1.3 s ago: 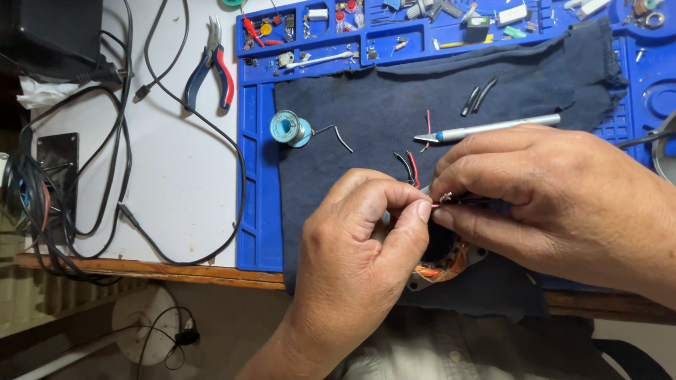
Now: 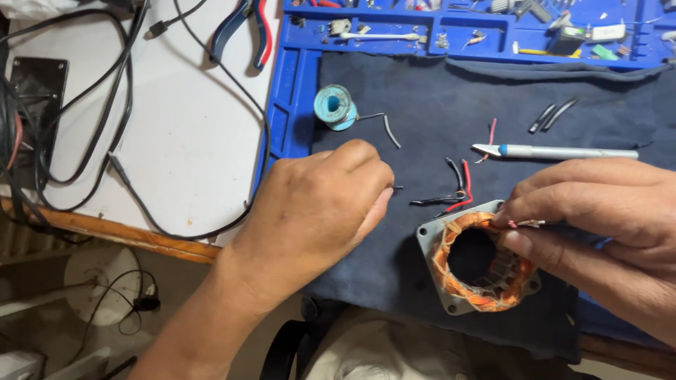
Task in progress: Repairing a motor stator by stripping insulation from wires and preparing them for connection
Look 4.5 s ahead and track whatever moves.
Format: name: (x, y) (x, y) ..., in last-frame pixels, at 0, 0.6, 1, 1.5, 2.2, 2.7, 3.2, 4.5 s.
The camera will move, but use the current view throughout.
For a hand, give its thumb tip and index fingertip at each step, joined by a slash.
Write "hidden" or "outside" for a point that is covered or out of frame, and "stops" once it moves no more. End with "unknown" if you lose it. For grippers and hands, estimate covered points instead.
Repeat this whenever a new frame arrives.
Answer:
motor stator with copper windings and lead wires: (478, 259) (483, 264) (495, 266) (493, 266) (493, 266) (491, 264) (485, 263) (480, 268)
short black heat-shrink sleeve: (397, 188) (493, 217) (499, 218) (504, 222) (504, 225) hidden hidden hidden
left hand: (386, 189)/(375, 194) (477, 210)/(490, 202) (486, 211)/(495, 205) (500, 217)/(495, 209) (497, 217)/(502, 215) (502, 223)/(508, 215) (497, 220)/(490, 213) (493, 228)/(474, 216)
right hand: (510, 236)/(505, 224) (498, 244)/(487, 226) (495, 245)/(483, 226) (491, 241)/(483, 228) (491, 238)/(489, 231) (493, 237)/(488, 228) (495, 239)/(494, 223) (546, 214)/(533, 205)

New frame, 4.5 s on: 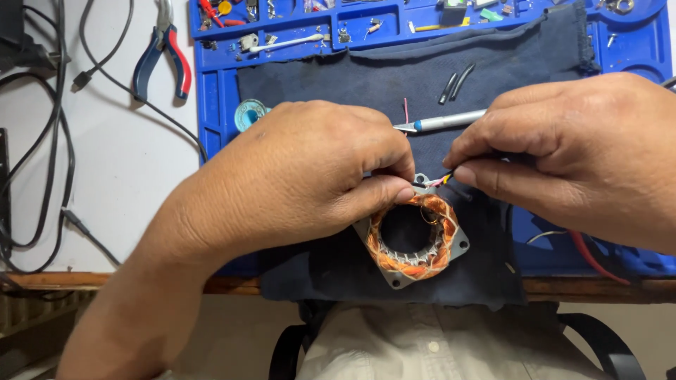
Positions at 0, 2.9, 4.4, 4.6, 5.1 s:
left hand: (409, 193)/(396, 185) (428, 150)/(402, 168) (396, 174)/(391, 175) (360, 83)/(351, 84) (385, 83)/(379, 77)
right hand: (461, 169)/(451, 163) (453, 193)/(469, 192) (473, 201)/(472, 183) (479, 202)/(469, 180) (479, 205)/(465, 173)

